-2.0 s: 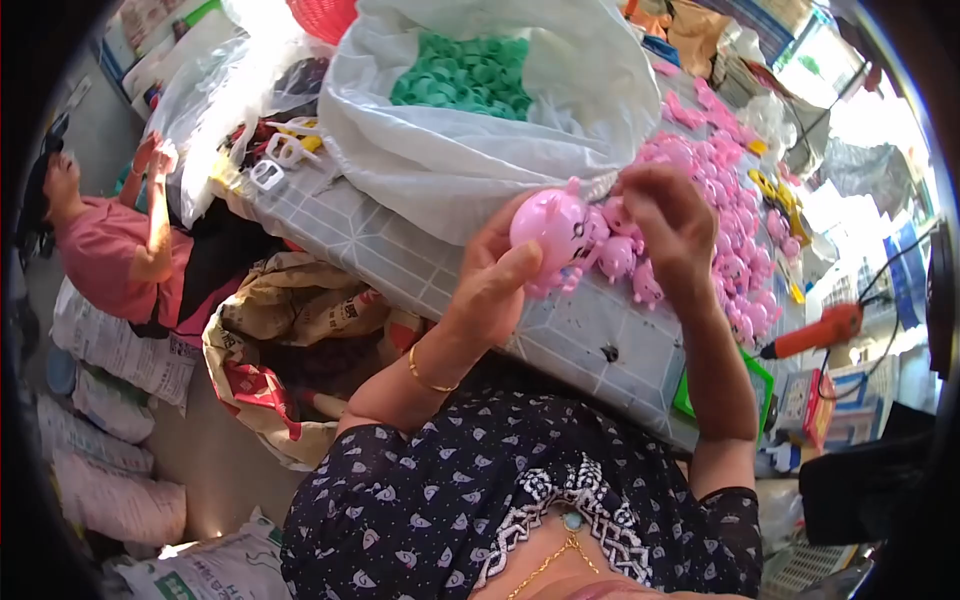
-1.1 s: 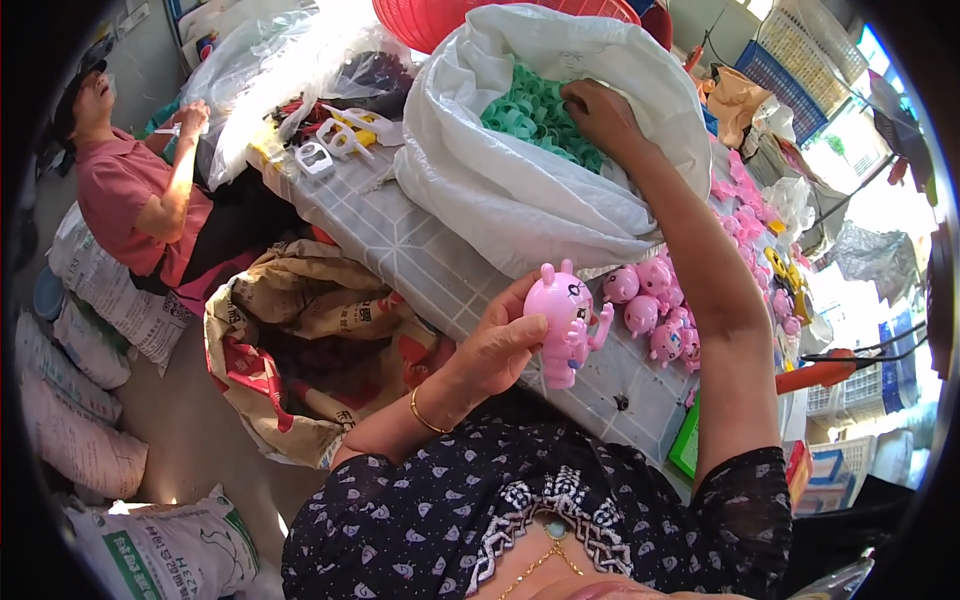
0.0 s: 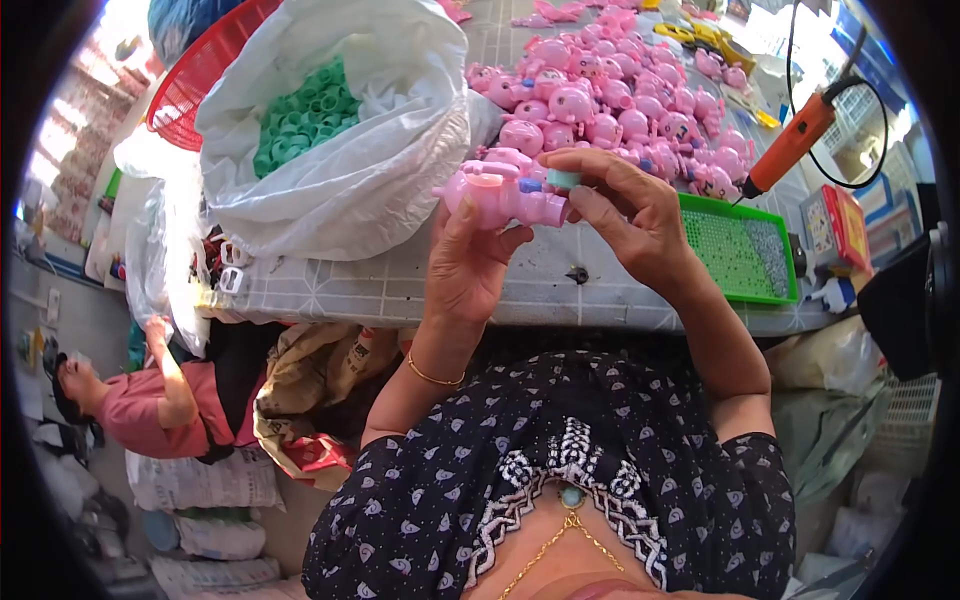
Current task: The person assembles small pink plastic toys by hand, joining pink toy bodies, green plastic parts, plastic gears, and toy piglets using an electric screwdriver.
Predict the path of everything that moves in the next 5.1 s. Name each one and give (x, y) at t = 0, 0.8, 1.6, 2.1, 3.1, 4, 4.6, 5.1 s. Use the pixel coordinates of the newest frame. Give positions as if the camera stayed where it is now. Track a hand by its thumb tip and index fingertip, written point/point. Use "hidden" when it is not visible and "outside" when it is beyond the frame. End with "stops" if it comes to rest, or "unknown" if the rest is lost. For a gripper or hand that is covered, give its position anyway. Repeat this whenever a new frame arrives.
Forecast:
pink plastic toy figure: (498, 195) (541, 220) (565, 313) (550, 334) (364, 383) hidden hidden hidden
green plastic ring: (562, 178) (612, 233) hidden hidden (380, 363) hidden hidden hidden
pink plastic toy figure: (535, 181) (535, 181) (535, 181) (535, 181) (540, 179) (573, 218) (555, 198) (549, 197)
left hand: (459, 199)/(479, 168) (526, 226)/(529, 185) (588, 358)/(562, 264) (552, 368)/(549, 308) (358, 384)/(355, 379) (583, 260)/(568, 177) (515, 180)/(549, 167) (510, 191)/(556, 178)
right hand: (574, 196)/(554, 166) (606, 248)/(617, 212) (599, 215)/(555, 217) (574, 269)/(553, 270) (542, 187)/(543, 162) (592, 186)/(576, 189) (573, 232)/(564, 217) (562, 241)/(558, 221)

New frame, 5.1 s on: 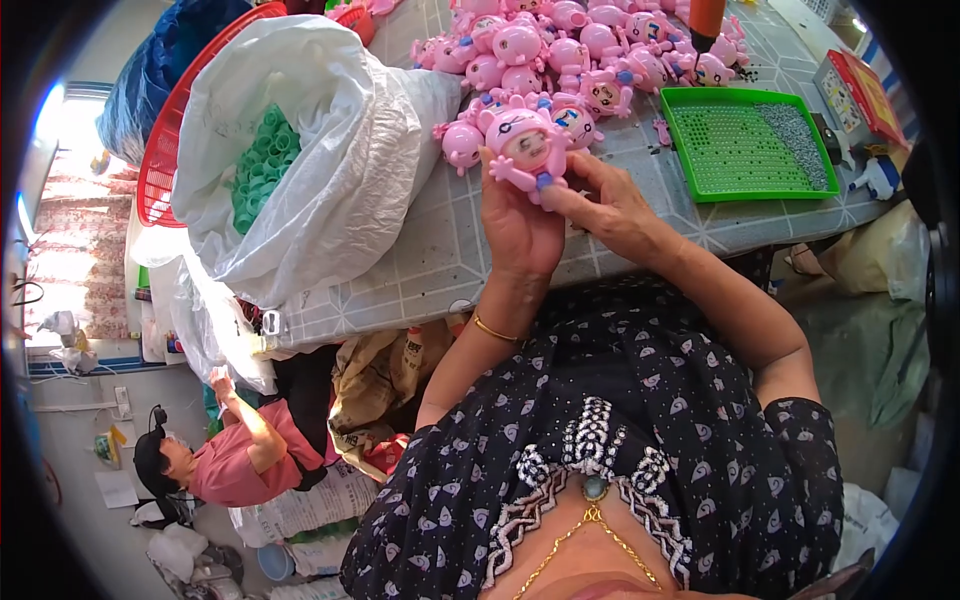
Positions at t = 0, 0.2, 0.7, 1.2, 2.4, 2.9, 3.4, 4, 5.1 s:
pink plastic toy figure: (526, 148) (536, 150) (590, 182) (635, 170) (664, 172) stops
orange electric screwdriver: (706, 18) (706, 18) (706, 18) (740, 29) (690, 10) (680, 17) (718, 24) (700, 21) (639, 21)
left hand: (474, 159)/(524, 127) (465, 144)/(530, 115) (576, 170)/(595, 145) (624, 138)/(642, 138) (673, 180)/(668, 131) (670, 177)/(668, 128) stops
right hand: (546, 194)/(541, 172) (567, 195)/(565, 162) (749, 114)/(764, 77) (734, 15)/outside (716, 49)/(726, 59) (722, 60)/(730, 69) (778, 39)/(764, 41) (772, 33)/(750, 35) (705, 37)/(724, 71)

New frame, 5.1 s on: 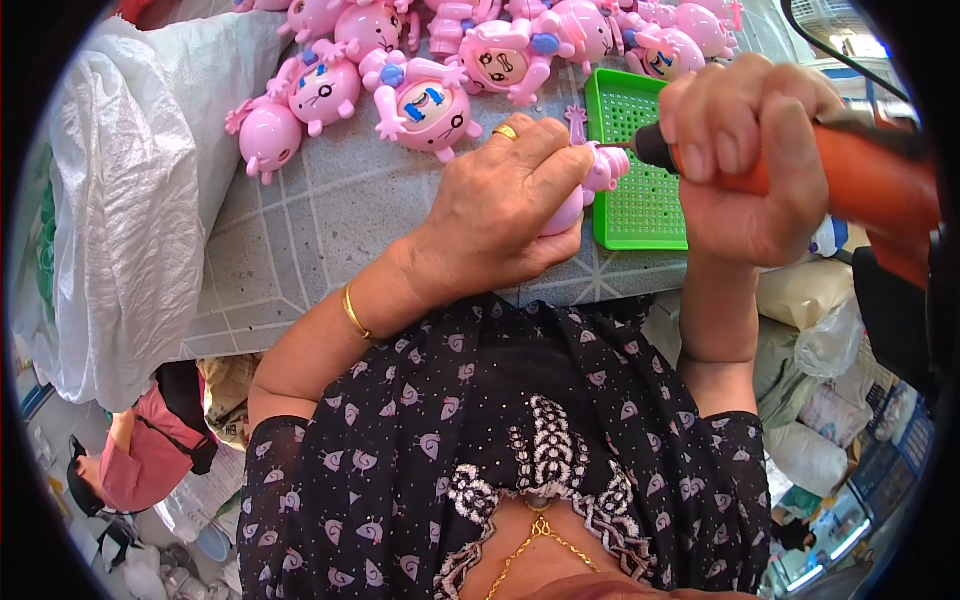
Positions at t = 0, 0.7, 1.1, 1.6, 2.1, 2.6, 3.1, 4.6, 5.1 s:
orange electric screwdriver: (828, 169) (832, 161) (820, 162) (818, 167) (815, 165) (852, 213) (829, 216) (836, 257) (834, 248)
right hand: (793, 113)/(772, 165) (792, 116)/(785, 124) (767, 116)/(765, 120) (775, 122)/(770, 122) (775, 124)/(771, 123) (897, 218)/(871, 179) (882, 237)/(849, 179) (874, 263)/(841, 208) unknown

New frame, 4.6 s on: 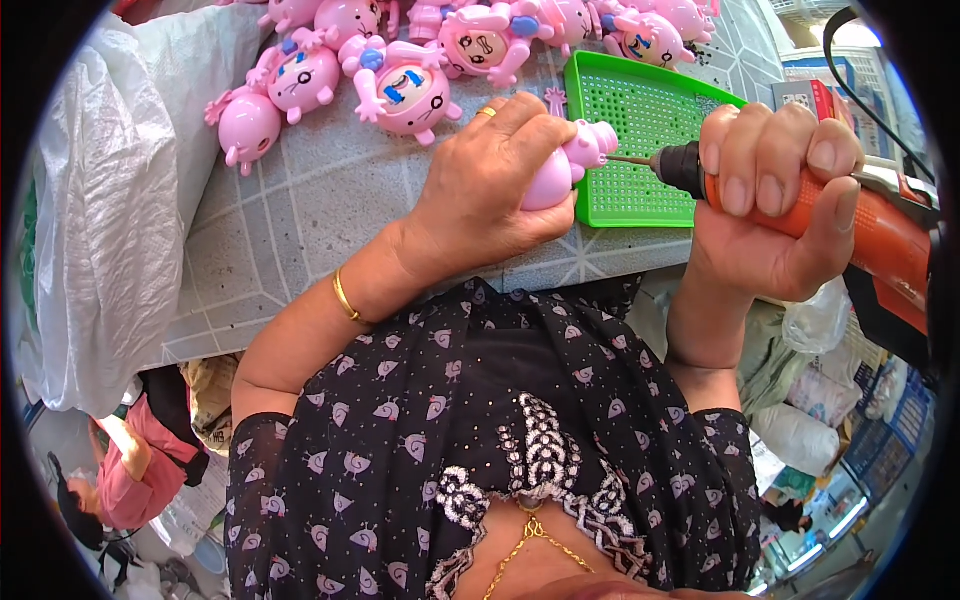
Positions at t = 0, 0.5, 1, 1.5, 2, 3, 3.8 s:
pink plastic toy figure: (559, 169) (559, 170) (562, 175) (560, 177) (493, 168) (545, 173) (550, 163)
orange electric screwdriver: (822, 210) (819, 201) (815, 192) (834, 186) (834, 139) (795, 137) (792, 142)
left hand: (567, 193)/(568, 139) (558, 187)/(572, 134) (555, 190)/(576, 138) (567, 196)/(579, 144) (507, 218)/(476, 112) (530, 208)/(552, 129) (541, 202)/(561, 116)

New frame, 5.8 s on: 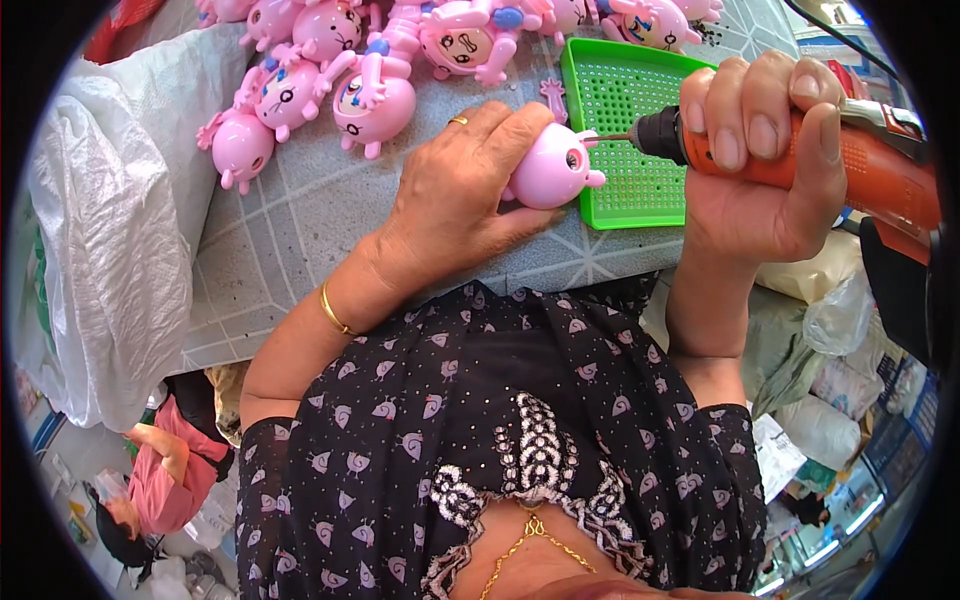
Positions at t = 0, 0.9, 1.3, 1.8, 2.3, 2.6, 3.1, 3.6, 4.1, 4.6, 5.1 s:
orange electric screwdriver: (825, 159) (843, 118) (824, 153) (799, 135) (831, 197) (815, 191) (792, 171) (786, 188) (779, 187) (778, 179) (747, 181)
right hand: (834, 140)/(805, 94) (726, 49)/(727, 97) (768, 98)/(764, 79) (745, 93)/(744, 77) (887, 204)/(853, 136) (866, 188)/(827, 125) (829, 159)/(788, 95) (841, 188)/(803, 114) (837, 187)/(794, 110) (823, 166)/(783, 99) (728, 105)/(738, 168)

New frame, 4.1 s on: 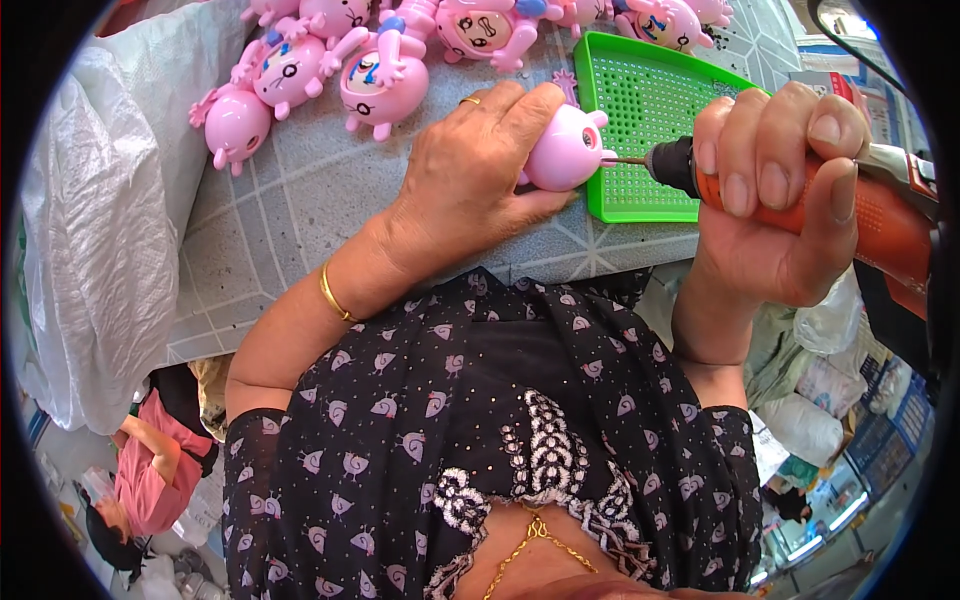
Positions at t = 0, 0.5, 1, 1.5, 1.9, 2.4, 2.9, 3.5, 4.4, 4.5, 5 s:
pink plastic toy figure: (562, 148) (564, 149) (564, 145) (536, 97) (482, 89) (383, 22) (415, 48) (378, 42) (387, 20) (381, 24) (384, 16)
orange electric screwdriver: (828, 202) (830, 196) (842, 205) hidden (901, 160) hidden hidden hidden hidden hidden hidden
green plastic ring: hidden hidden hidden hidden hidden hidden hidden hidden (509, 80) (488, 86) (479, 94)
left hand: (564, 182)/(570, 99) (564, 185)/(571, 99) (567, 183)/(564, 90) (568, 114)/(552, 54) (389, 16)/(551, 53) outside outside (279, 5)/outside outside (275, 11)/outside (269, 19)/outside
right hand: (855, 201)/(826, 130) (846, 181)/(817, 118) (774, 118)/(768, 174) unknown

